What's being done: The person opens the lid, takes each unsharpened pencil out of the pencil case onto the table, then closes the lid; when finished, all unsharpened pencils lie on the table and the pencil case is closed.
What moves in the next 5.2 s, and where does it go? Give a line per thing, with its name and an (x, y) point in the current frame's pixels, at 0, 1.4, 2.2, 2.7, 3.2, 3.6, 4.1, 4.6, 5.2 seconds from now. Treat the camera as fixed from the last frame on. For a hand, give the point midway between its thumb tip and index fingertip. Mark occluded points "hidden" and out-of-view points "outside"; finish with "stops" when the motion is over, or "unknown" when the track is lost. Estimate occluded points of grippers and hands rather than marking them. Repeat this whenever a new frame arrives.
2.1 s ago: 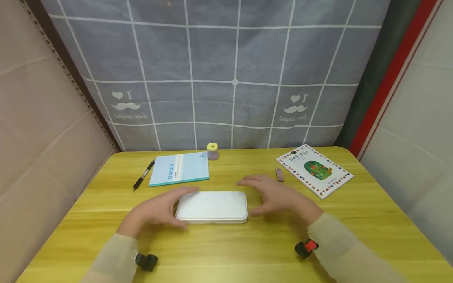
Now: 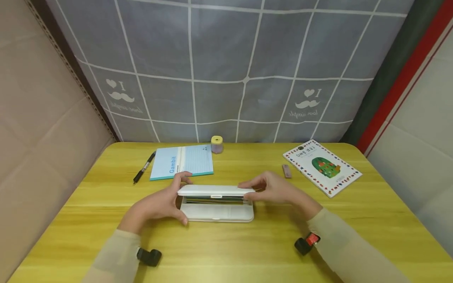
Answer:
white plastic pencil case: (217, 203) (217, 193) stops
teal striped pencil: hidden (217, 197) (217, 197) (216, 196) (217, 194) (222, 189) (235, 187) (257, 185) (276, 188)
right hand: (242, 193) (250, 166) (236, 198) (237, 199) (238, 197) (247, 192) (261, 189) (281, 188) (303, 188)

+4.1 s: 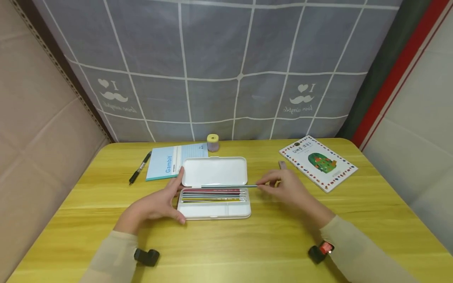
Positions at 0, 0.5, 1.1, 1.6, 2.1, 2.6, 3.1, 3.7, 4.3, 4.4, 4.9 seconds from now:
teal striped pencil: (232, 186) (254, 184) (273, 185) (280, 187) stops
right hand: (258, 187) (278, 186) (299, 185) (302, 187) (301, 188) (292, 182) (256, 186) (238, 196) (235, 197) stops

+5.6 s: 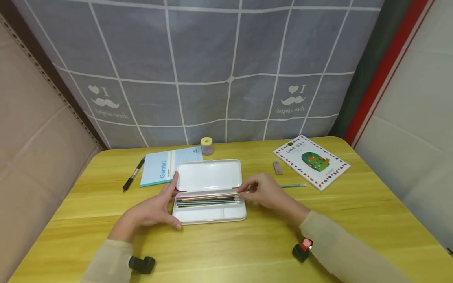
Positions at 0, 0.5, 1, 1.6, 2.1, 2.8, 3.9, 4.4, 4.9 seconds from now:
yellow striped pencil: (212, 196) (232, 196) (252, 196) (268, 193) (273, 194) (276, 194) stops
right hand: (239, 196) (259, 194) (279, 194) (294, 192) (297, 191) (299, 194) (252, 187) (232, 198) (231, 199)

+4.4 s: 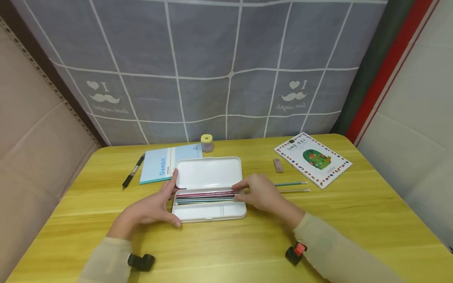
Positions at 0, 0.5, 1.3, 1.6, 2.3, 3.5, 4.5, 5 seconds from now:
black striped pencil: (208, 198) (208, 195) (208, 198) (207, 200) (214, 197) (262, 196) (279, 198) (279, 199)
right hand: (232, 196) (231, 197) (230, 198) (231, 199) (243, 196) (288, 194) (303, 198) (301, 197)

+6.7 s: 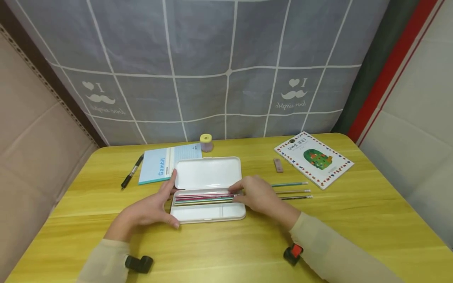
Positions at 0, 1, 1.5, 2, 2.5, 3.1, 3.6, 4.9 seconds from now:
red striped pencil: (207, 197) (208, 196) (208, 197) (219, 197) (237, 196) (258, 200) (268, 203) (280, 205)
right hand: (230, 197) (230, 197) (232, 198) (247, 195) (264, 195) (284, 199) (293, 201) (305, 205)

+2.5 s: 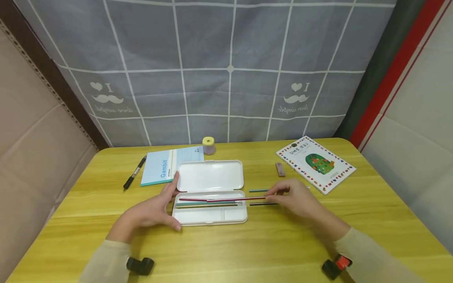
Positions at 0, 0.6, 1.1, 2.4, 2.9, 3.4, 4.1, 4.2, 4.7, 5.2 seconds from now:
red striped pencil: (239, 199) (260, 204) (270, 206) (282, 208) stops
right hand: (266, 199) (286, 203) (295, 205) (307, 209) (306, 208) (291, 197) (241, 198) (237, 199) (233, 201) (232, 200)

